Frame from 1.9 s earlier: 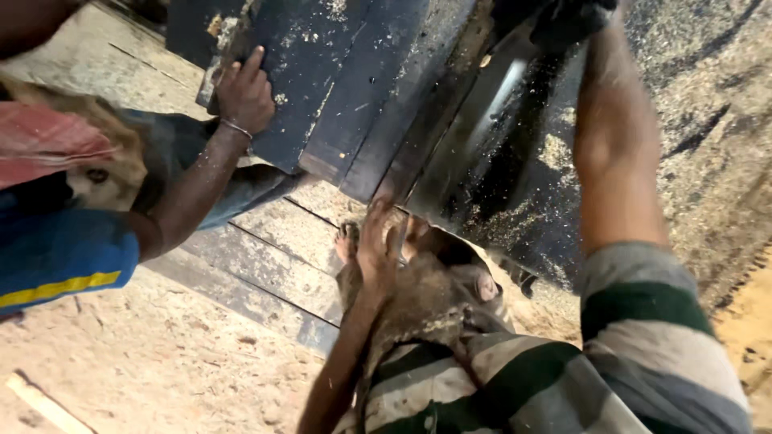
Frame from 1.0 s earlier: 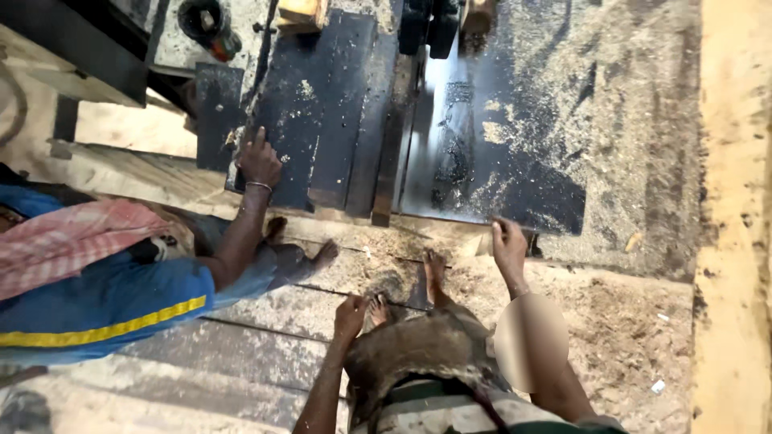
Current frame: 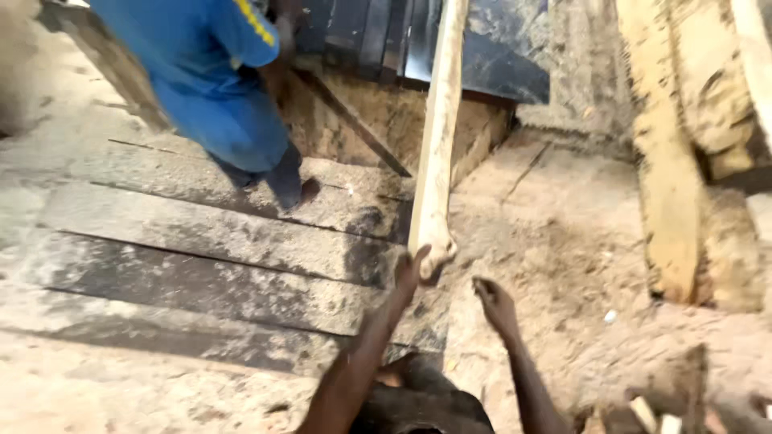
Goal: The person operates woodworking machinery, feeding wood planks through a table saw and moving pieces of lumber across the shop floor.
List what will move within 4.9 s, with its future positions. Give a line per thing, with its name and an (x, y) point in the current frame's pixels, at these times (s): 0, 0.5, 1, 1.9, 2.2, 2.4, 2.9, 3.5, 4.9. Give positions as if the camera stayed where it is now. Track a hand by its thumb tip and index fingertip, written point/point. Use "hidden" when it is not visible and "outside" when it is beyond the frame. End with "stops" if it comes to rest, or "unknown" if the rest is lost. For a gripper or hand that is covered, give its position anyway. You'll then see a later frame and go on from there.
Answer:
long narrow wooden beam with a knotty end: (439, 139) (401, 268) (395, 236) (409, 190) (420, 186) (433, 215) (391, 182) (411, 116) (412, 29)
left hand: (439, 247)/(424, 232) outside/(394, 420) (390, 399)/(386, 400) (391, 404)/(395, 398) (398, 395)/(399, 391) (372, 378)/(376, 373) (382, 346)/(385, 343) (413, 274)/(378, 237) (379, 192)/(370, 182)
right hand: (481, 267)/(479, 258) (417, 261)/(415, 245) (407, 233)/(406, 233) (395, 276)/(404, 255) (406, 252)/(414, 232) (430, 224)/(438, 207) (402, 177)/(412, 169) (384, 222)/(413, 190) (446, 19)/(438, 20)

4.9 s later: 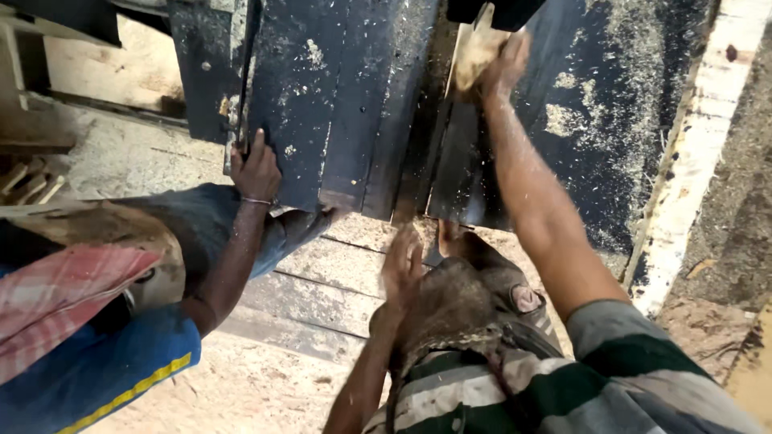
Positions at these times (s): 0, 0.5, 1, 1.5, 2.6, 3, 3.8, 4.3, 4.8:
long narrow wooden beam with a knotty end: (476, 51) (507, 14) outside (460, 171) (434, 291) (443, 266) (438, 183) (439, 172) (465, 146)
left hand: (419, 244)/(411, 228) (365, 346)/(359, 342) (388, 275)/(377, 277) (434, 285)/(426, 285) (415, 423)/(414, 412) (423, 402)/(424, 394) (409, 332)/(411, 333) (413, 309)/(419, 310) (460, 287)/(426, 240)
right hand: (522, 29)/(511, 23) (585, 66)/(585, 67) (539, 251)/(534, 244) (463, 248)/(477, 236) (421, 257)/(456, 228) (431, 237)/(466, 210) (425, 170)/(457, 154) (426, 143)/(472, 124) (430, 226)/(466, 207)

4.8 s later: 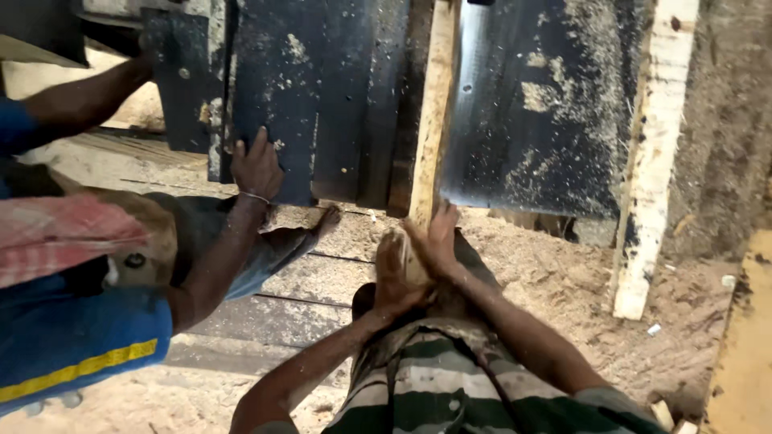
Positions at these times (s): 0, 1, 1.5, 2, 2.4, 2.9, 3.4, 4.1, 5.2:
long narrow wooden beam with a knotty end: (432, 139) (459, 81) (453, 54) (435, 12) hidden hidden hidden hidden hidden
pale thin plank with dark specks: (654, 157) (654, 157) (654, 157) (654, 157) (654, 157) (637, 101) (492, 197) (495, 298) (577, 231)
left hand: (442, 285)/(403, 239) (467, 101)/(432, 68) (423, 222)/(404, 203) (376, 257)/(356, 252) (368, 250)/(355, 248) (370, 279)/(358, 275) (408, 272)/(404, 266) (463, 365)/(452, 363) (569, 187)/(528, 166)
right hand: (405, 224)/(441, 203) (485, 120)/(473, 109) (488, 33)/(482, 23) outside (510, 13)/(514, 5) (593, 175)/(623, 168) (450, 257)/(459, 253) (490, 424)/(482, 406) (625, 395)/(655, 379)

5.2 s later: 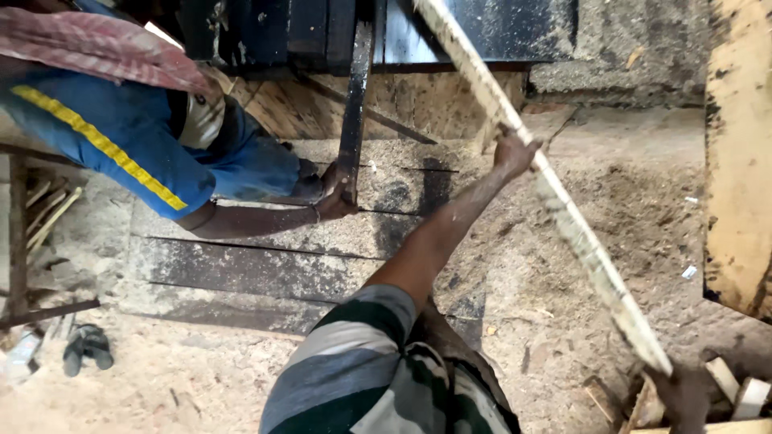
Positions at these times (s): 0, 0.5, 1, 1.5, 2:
pale thin plank with dark specks: (540, 175) (504, 153) (464, 47) stops
left hand: (541, 140)/(500, 127) (505, 124)/(495, 116) (397, 246)/(393, 247) (407, 203)/(401, 199) (523, 172)/(528, 160)
right hand: (634, 366)/(673, 349) (514, 276)/(527, 268) (553, 162)/(547, 158) (540, 253)/(542, 246) unknown

